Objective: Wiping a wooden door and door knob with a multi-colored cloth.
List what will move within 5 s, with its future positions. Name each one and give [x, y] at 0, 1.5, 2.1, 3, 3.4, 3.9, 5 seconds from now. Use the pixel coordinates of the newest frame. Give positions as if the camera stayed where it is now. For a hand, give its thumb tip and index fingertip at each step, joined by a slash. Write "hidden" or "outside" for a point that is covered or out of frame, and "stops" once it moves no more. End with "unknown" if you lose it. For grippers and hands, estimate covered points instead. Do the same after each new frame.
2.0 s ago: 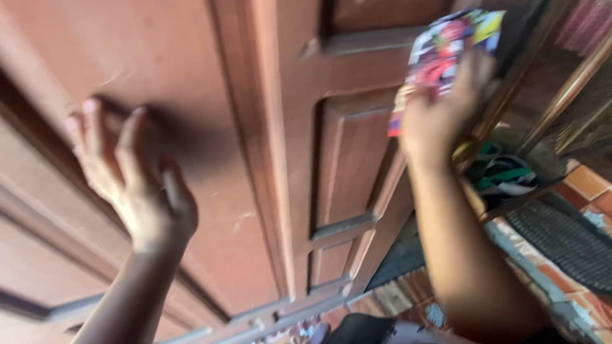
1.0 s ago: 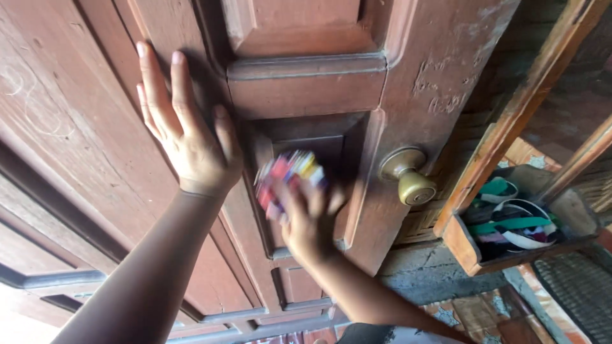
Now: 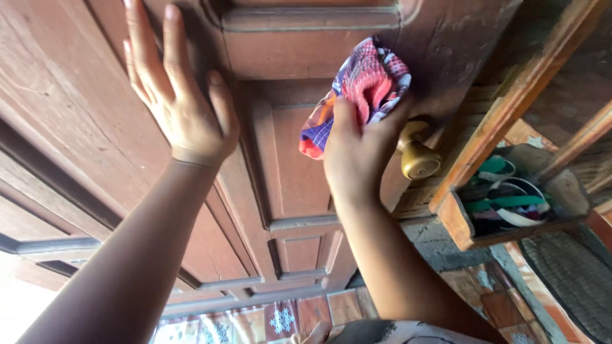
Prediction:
multi-colored cloth: [360, 93] [361, 97] [319, 234] [291, 251] [292, 240] [316, 237] [256, 183]
left hand: [209, 79]/[169, 22] [217, 78]/[187, 21] [218, 89]/[185, 32] [214, 89]/[185, 39] [210, 87]/[180, 38] [214, 88]/[185, 39] [210, 83]/[183, 30]
right hand: [340, 114]/[377, 91] [365, 134]/[363, 90] [306, 236]/[337, 223] [289, 256]/[292, 241] [292, 252]/[293, 234] [320, 243]/[317, 230] [254, 203]/[242, 187]

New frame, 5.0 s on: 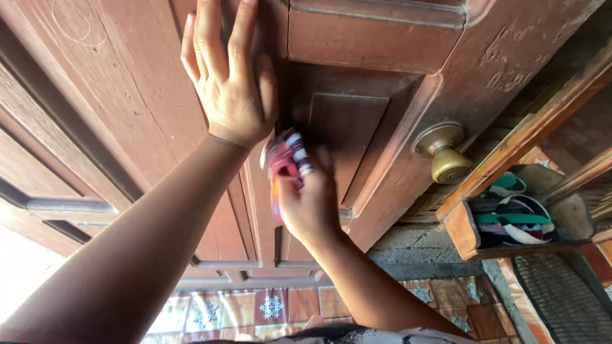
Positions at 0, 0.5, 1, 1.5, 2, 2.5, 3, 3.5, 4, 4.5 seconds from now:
multi-colored cloth: [287, 166] [314, 225] [337, 229] [403, 164] [428, 120] [368, 165] [477, 38] [533, 29] [607, 35] [406, 33]
left hand: [260, 63]/[245, 9] [255, 61]/[242, 2] [255, 64]/[245, 3] [243, 60]/outside [257, 61]/[231, 7] [256, 57]/[229, 7] [252, 49]/outside [254, 53]/outside [248, 52]/outside [247, 54]/outside
right hand: [283, 185]/[273, 169] [311, 210]/[315, 219] [327, 245]/[341, 219] [413, 169]/[415, 159] [410, 150]/[429, 121] [414, 114]/[383, 117] [462, 82]/[466, 47] [475, 71]/[515, 34] [563, 48]/outside [370, 68]/[410, 14]

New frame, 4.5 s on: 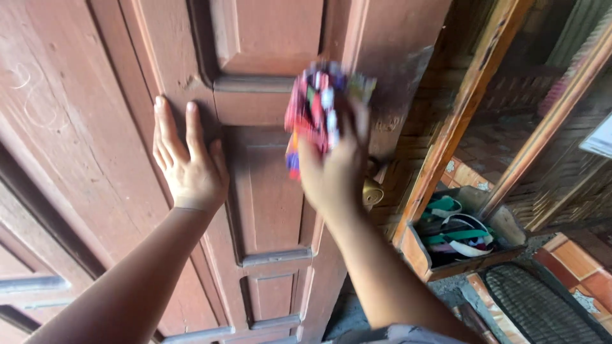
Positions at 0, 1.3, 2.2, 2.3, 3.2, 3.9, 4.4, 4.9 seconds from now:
multi-colored cloth: [321, 107] [310, 67] [292, 119] [210, 91] [132, 70] [33, 84] [23, 141] [60, 190]
left hand: [213, 136]/[190, 100] [205, 145]/[178, 111] [205, 155]/[178, 118] [206, 156]/[178, 120] [123, 194]/[107, 163] [25, 218]/[20, 191] outside outside
right hand: [304, 133]/[320, 96] [305, 84]/[311, 38] [284, 127]/[282, 94] [218, 115]/[216, 70] [158, 111]/[125, 55] [71, 106]/[33, 66] [24, 171]/[6, 139] [78, 208]/[42, 176]

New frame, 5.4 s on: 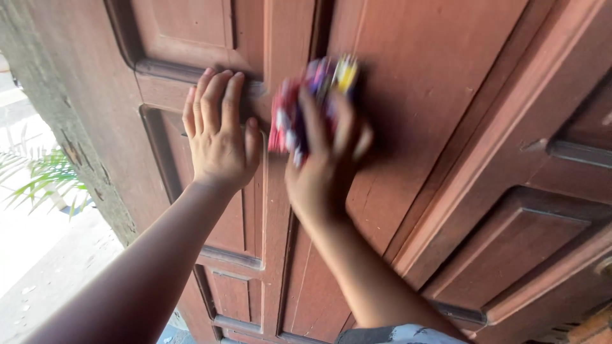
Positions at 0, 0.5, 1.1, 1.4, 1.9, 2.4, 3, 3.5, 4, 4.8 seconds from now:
multi-colored cloth: [309, 103] [408, 59] [337, 245] [442, 145] [362, 170] [360, 180] [426, 83] [314, 139] [126, 98] [202, 139]
left hand: [254, 122]/[238, 75] [250, 119]/[230, 68] [251, 119]/[233, 69] [246, 118]/[227, 71] [249, 122]/[230, 76] [247, 119]/[226, 70] [240, 126]/[220, 75] [207, 150]/[204, 100] [103, 133]/[101, 93] [146, 156]/[91, 97]
right hand: [296, 146]/[304, 99] [388, 103]/[399, 55] [329, 261]/[330, 239] [419, 172]/[427, 150] [337, 194]/[352, 173] [349, 197]/[357, 175] [401, 114]/[410, 92] [301, 139]/[309, 126] [121, 134]/[136, 119] [191, 160]/[179, 141]

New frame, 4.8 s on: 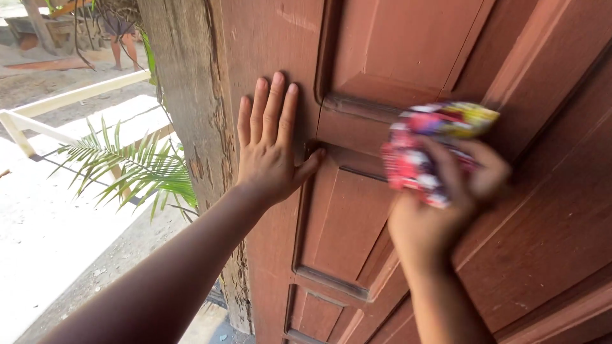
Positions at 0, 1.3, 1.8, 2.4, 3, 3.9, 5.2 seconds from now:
multi-colored cloth: [432, 146] [377, 181] [309, 207] [318, 183] [310, 218] [306, 216] [306, 241]
left hand: [321, 154]/[289, 89] [303, 153]/[304, 113] [302, 156]/[306, 118] [299, 159]/[304, 123] [292, 164]/[299, 131] [293, 167]/[298, 132] [287, 166]/[293, 131]
right hand: [401, 166]/[406, 146] [374, 212]/[383, 166] [310, 236]/[323, 189] [314, 214]/[335, 166] [308, 234]/[313, 199] [302, 232]/[321, 197] [292, 239]/[301, 218]

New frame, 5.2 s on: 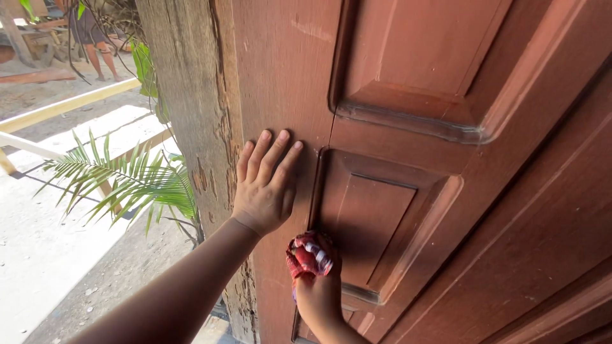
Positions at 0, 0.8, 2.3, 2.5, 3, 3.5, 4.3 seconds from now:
multi-colored cloth: [309, 256] [395, 186] [404, 172] [440, 185] [412, 183] [441, 191] [357, 158]
left hand: [291, 179]/[298, 144] [316, 169]/[318, 139] [356, 156]/[367, 116] [347, 158]/[366, 119] [340, 150]/[359, 117] [331, 146]/[353, 116] [355, 157]/[359, 117]
right hand: [295, 253]/[304, 232] [379, 195]/[384, 176] [391, 189]/[411, 155] [417, 195]/[452, 164] [391, 196]/[415, 161] [419, 200]/[435, 165] [353, 185]/[371, 139]

